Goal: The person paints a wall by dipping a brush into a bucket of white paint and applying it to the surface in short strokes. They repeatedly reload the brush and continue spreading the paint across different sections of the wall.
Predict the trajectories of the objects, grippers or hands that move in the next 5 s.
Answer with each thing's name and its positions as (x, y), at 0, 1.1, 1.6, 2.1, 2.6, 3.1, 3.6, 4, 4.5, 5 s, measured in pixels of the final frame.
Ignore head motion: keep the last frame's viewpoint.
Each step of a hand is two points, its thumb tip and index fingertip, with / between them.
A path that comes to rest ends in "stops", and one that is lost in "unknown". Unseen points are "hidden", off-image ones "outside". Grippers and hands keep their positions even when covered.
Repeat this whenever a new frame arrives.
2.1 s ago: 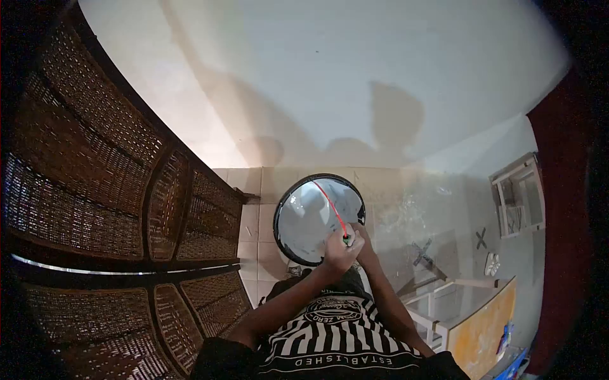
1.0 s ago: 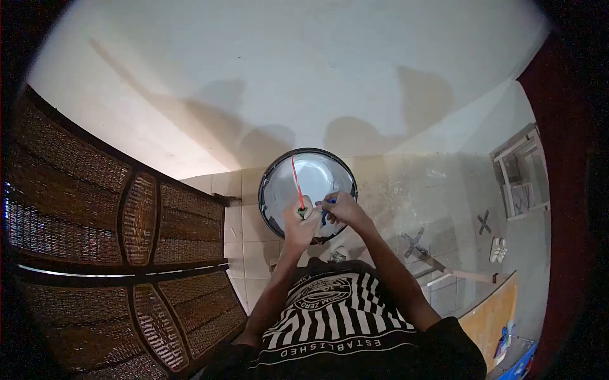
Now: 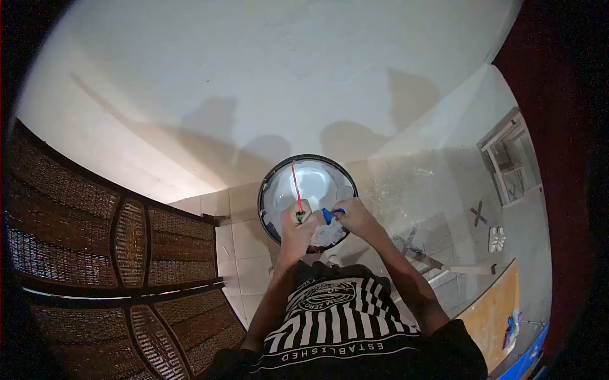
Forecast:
black paint bucket with red handle: (308, 202) (329, 213) (333, 209) (333, 206) (327, 200) (273, 154) (254, 109) (273, 97) (281, 83) (303, 74)
blue-handled paintbrush: (328, 216) hidden (343, 208) (353, 212) (343, 212) (312, 171) (287, 125) (301, 110) (306, 92) (339, 42)
left hand: (317, 213)/(304, 222) (344, 220)/(330, 231) (345, 223)/(332, 230) (349, 204)/(341, 211) (336, 185)/(330, 198) (280, 132)/(287, 149) (269, 86)/(265, 102) (280, 76)/(276, 90) (285, 63)/(282, 75) (296, 48)/(295, 59)
right hand: (337, 215)/(335, 209) (331, 220)/(330, 212) (338, 219)/(339, 209) (351, 220)/(351, 210) (337, 218)/(339, 209) (305, 176)/(309, 170) (293, 134)/(293, 128) (309, 118)/(304, 111) (321, 97)/(317, 93) (354, 48)/(349, 42)

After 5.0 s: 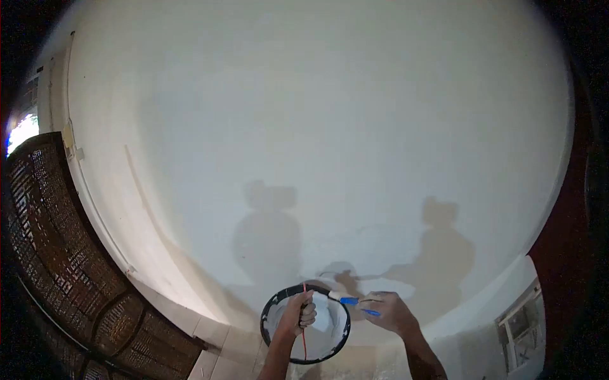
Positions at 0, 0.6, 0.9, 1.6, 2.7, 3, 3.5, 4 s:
black paint bucket with red handle: (305, 324) (314, 307) hidden hidden (326, 326) (314, 337) (319, 337) (318, 333)
blue-handled paintbrush: (352, 302) (389, 10) outside outside (343, 116) (316, 203) (342, 249) (351, 157)
left hand: (310, 292)/(304, 303) (320, 282)/(314, 291) unknown
right hand: (364, 313)/(362, 306) (403, 22)/(403, 15) outside outside (352, 145)/(350, 141) (321, 230)/(317, 226) (344, 269)/(344, 264) (354, 190)/(351, 184)

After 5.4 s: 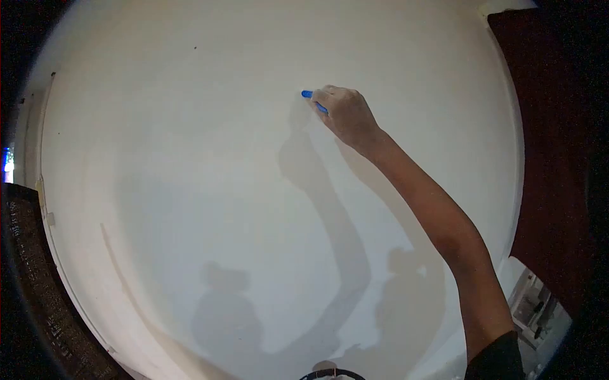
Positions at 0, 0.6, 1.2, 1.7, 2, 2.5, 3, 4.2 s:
black paint bucket with red handle: (332, 376) outside outside outside outside outside outside outside
blue-handled paintbrush: (310, 96) (302, 285) (315, 237) (306, 301) (311, 312) (309, 319) (318, 223) (316, 321)
left hand: (336, 379)/outside outside outside outside outside outside outside outside
right hand: (315, 114)/(320, 110) (313, 305)/(309, 302) (325, 259)/(323, 255) (316, 318)/(316, 316) (318, 320)/(320, 317) (316, 335)/(314, 331) (331, 252)/(326, 248) (329, 339)/(322, 336)

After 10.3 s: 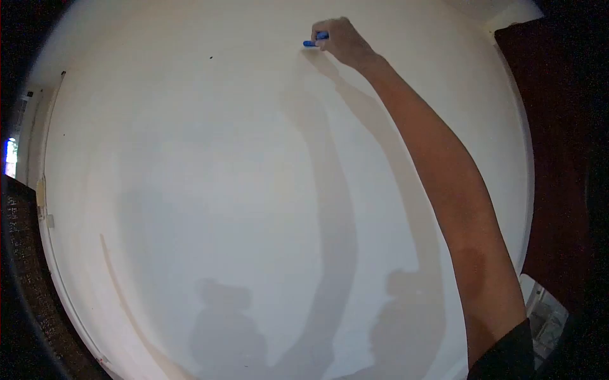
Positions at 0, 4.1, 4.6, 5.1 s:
blue-handled paintbrush: hidden hidden (355, 307) outside

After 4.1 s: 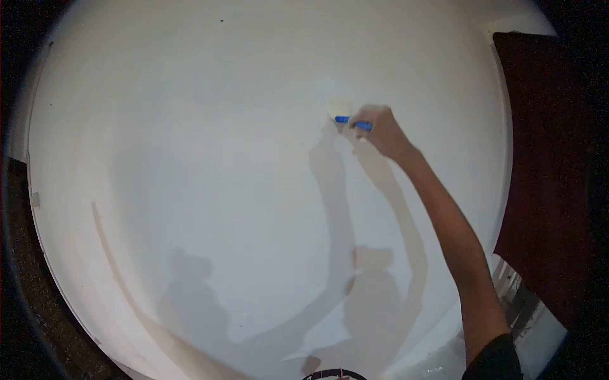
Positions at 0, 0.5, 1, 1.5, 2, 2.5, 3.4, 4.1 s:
black paint bucket with red handle: hidden outside outside outside (323, 376) outside (360, 360) (400, 327)
blue-handled paintbrush: hidden (350, 256) outside outside (343, 378) outside (382, 359) (408, 337)

